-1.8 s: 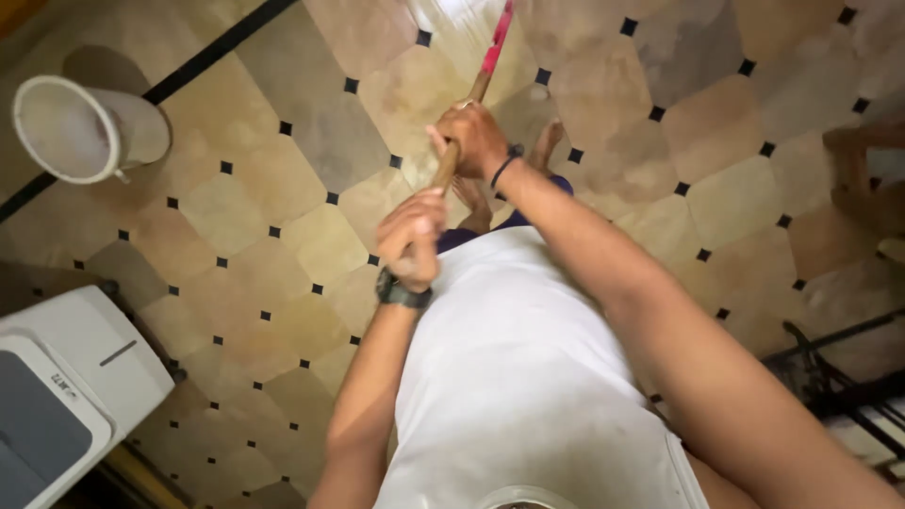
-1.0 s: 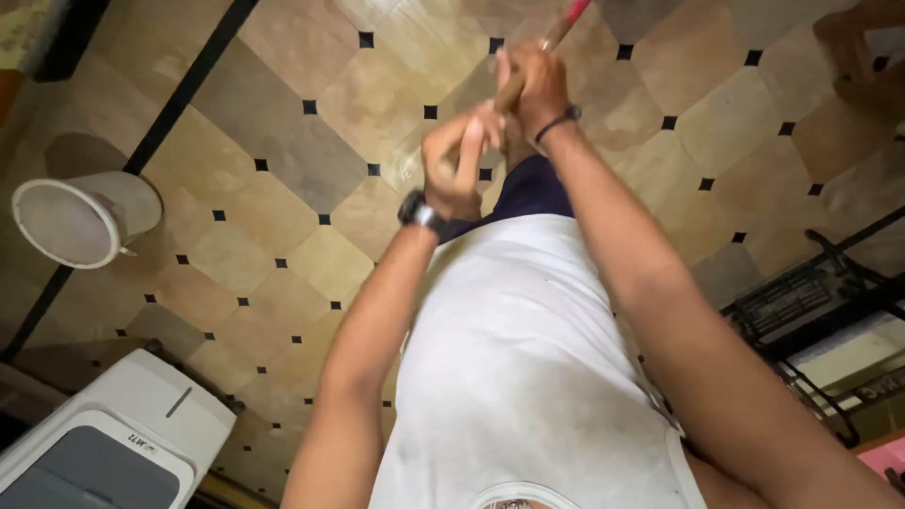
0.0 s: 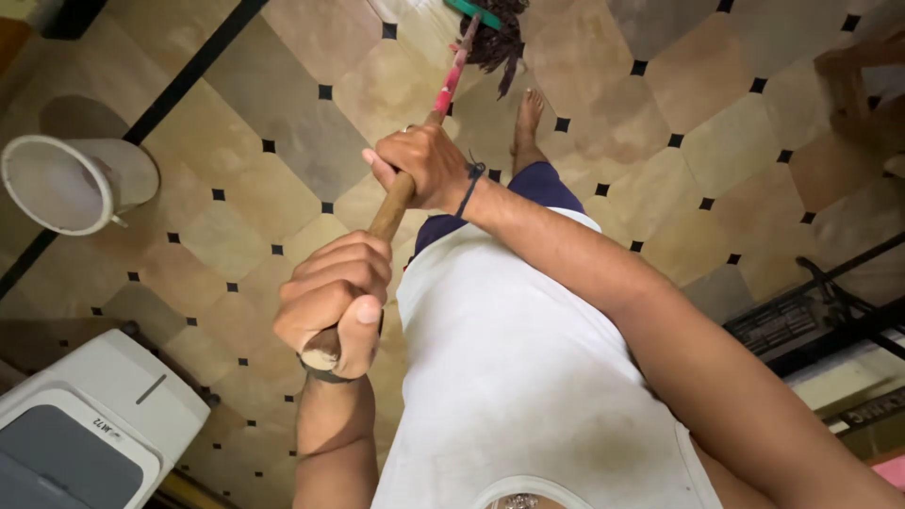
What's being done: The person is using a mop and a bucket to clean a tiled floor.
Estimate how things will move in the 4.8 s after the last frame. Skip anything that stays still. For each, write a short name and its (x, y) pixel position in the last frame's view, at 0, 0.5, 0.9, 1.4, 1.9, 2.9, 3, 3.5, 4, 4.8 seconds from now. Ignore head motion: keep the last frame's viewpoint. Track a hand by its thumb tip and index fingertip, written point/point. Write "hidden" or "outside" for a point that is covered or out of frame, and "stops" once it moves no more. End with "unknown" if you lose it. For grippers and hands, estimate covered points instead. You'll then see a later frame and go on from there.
mop with pink and wooden handle and green head: (444, 99) (525, 49) (533, 25) (386, 40) outside outside outside outside outside (371, 20)
left hand: (376, 288)/(351, 312) (474, 197)/(478, 203) (479, 164)/(482, 164) (370, 207)/(390, 224) (457, 82)/(462, 102) outside outside outside outside (200, 182)/(245, 215)
right hand: (369, 155)/(400, 168) (469, 106)/(484, 111) (484, 77)/(491, 69) (367, 115)/(378, 109) (415, 25)/(424, 11) outside outside outside outside (288, 97)/(315, 102)

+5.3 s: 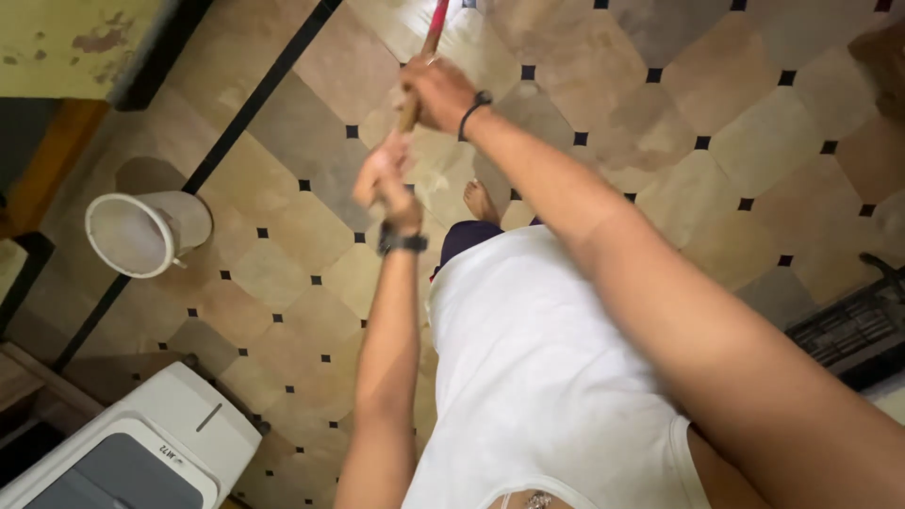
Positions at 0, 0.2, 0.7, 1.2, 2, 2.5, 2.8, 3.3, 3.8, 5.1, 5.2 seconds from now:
mop with pink and wooden handle and green head: (437, 21) (511, 11) (756, 55) (869, 112) (740, 121) (651, 230) (538, 308) (459, 358) (645, 342) (602, 454) (557, 467)
left hand: (381, 155)/(395, 142) (492, 110)/(506, 109) (684, 130)/(694, 139) (808, 177)/(792, 188) (707, 255)/(682, 275) (631, 357)/(621, 373) (493, 451)/(496, 458) outside (621, 460)/(615, 458) outside outside
right hand: (396, 106)/(409, 89) (473, 76)/(489, 71) (642, 102)/(660, 107) (738, 116)/(742, 141) (623, 144)/(637, 151) (578, 222)/(589, 230) (484, 293)/(501, 299) (425, 364)/(442, 363) (585, 316)/(597, 319) (555, 408)/(572, 409) (523, 421)/(541, 422)

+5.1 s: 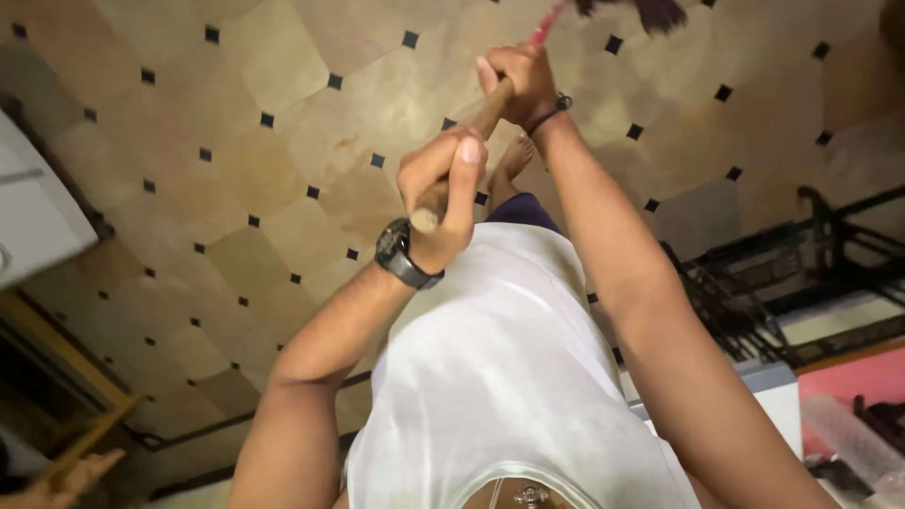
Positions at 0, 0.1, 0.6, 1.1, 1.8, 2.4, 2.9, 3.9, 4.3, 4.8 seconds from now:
mop with pink and wooden handle and green head: (539, 37) (465, 38) (184, 134) (89, 12) outside outside outside outside outside outside
left hand: (471, 140)/(479, 169) (419, 175)/(426, 199) (211, 258)/(222, 282) (100, 155)/(128, 168) outside outside outside outside outside outside
right hand: (479, 61)/(501, 78) (430, 71)/(454, 85) (231, 155)/(257, 154) (172, 85)/(193, 78) outside outside outside outside unknown

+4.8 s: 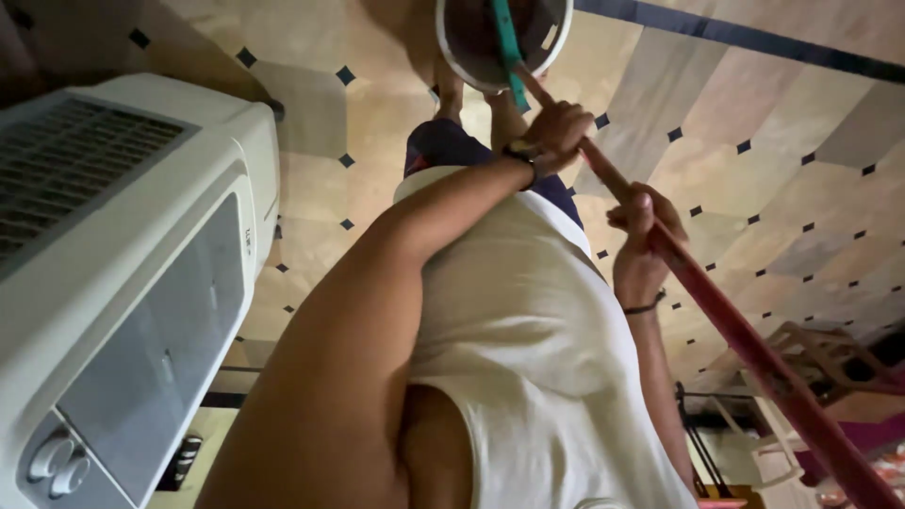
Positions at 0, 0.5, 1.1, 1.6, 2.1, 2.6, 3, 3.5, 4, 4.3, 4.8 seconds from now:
mop with pink and wooden handle and green head: (686, 269) (729, 282) (660, 200) (701, 259) (642, 285) (638, 297) (647, 363) (657, 366) (630, 345) (638, 337) (624, 335)
left hand: (581, 141)/(582, 129) (577, 102)/(580, 96) (557, 123)/(567, 89) (560, 128)/(592, 94) (549, 148)/(575, 140) (531, 164)/(549, 148) (471, 116)/(465, 85) (498, 96)/(493, 72) (553, 188)/(584, 168) (556, 212)/(566, 210) (544, 217)/(557, 217)
right hand: (650, 193)/(639, 185) (740, 258)/(707, 236) (617, 124)/(606, 128) (681, 225)/(674, 219) (602, 229)/(608, 222) (597, 248)/(596, 240) (633, 350)/(637, 343) (661, 367)/(651, 358) (599, 295)/(602, 293) (591, 286)/(596, 276) (578, 289)/(580, 279)

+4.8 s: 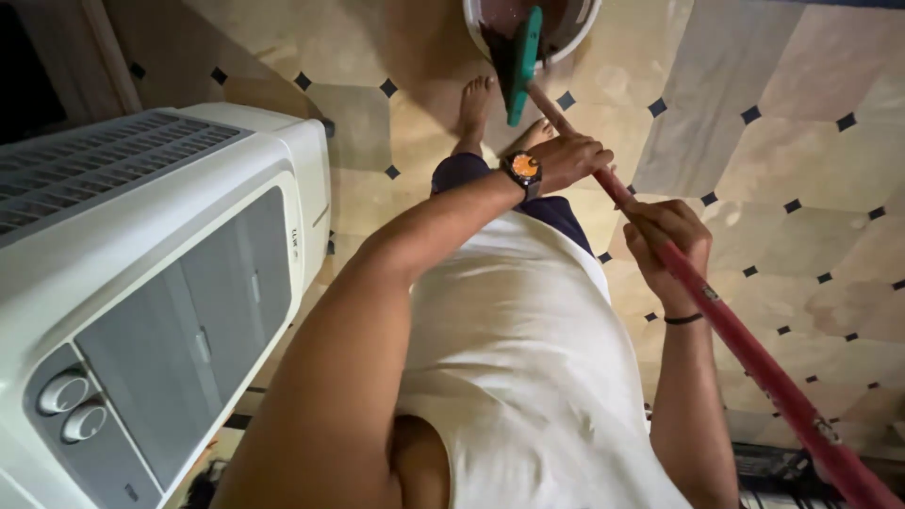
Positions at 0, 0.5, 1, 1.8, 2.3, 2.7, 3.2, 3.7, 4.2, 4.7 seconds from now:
mop with pink and wooden handle and green head: (700, 290) (678, 303) (677, 299) (689, 295) (683, 284) (690, 285) (690, 286) (697, 276) (691, 246) (660, 230)
left hand: (588, 166)/(603, 164) (571, 173)/(595, 165) (578, 168)/(591, 169) (576, 170)/(585, 172) (562, 161)/(570, 165) (558, 155)/(565, 155) (556, 157)/(569, 154) (554, 147)/(562, 147) (546, 124)/(555, 115) (503, 108)/(512, 86)
right hand: (627, 221)/(629, 208) (608, 216)/(616, 198) (605, 205)/(610, 190) (605, 206)/(609, 191) (598, 196)/(604, 182) (589, 187)/(597, 183) (592, 196)/(596, 173) (592, 184)/(594, 175) (588, 156)/(590, 145) (532, 111)/(538, 102)

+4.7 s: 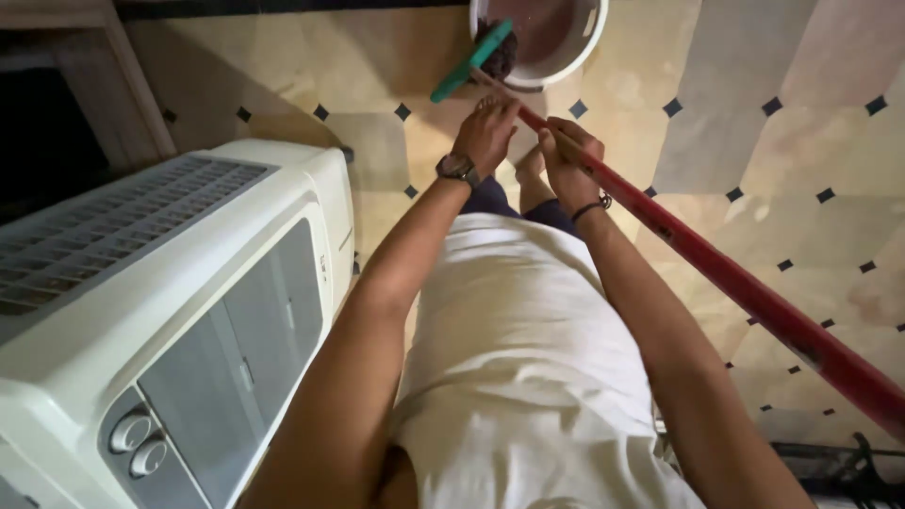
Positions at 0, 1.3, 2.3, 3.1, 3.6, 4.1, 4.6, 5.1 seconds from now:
mop with pink and wooden handle and green head: (679, 238) (651, 372) (598, 441) (681, 469) (691, 495) outside outside outside
left hand: (512, 128)/(518, 106) (539, 237)/(583, 213) (573, 464)/(630, 477) outside outside outside outside outside
right hand: (540, 130)/(545, 120) (622, 266)/(611, 253) (632, 432)/(627, 420) (654, 404)/(650, 402) (667, 444)/(673, 440) (706, 487)/(708, 487) outside outside

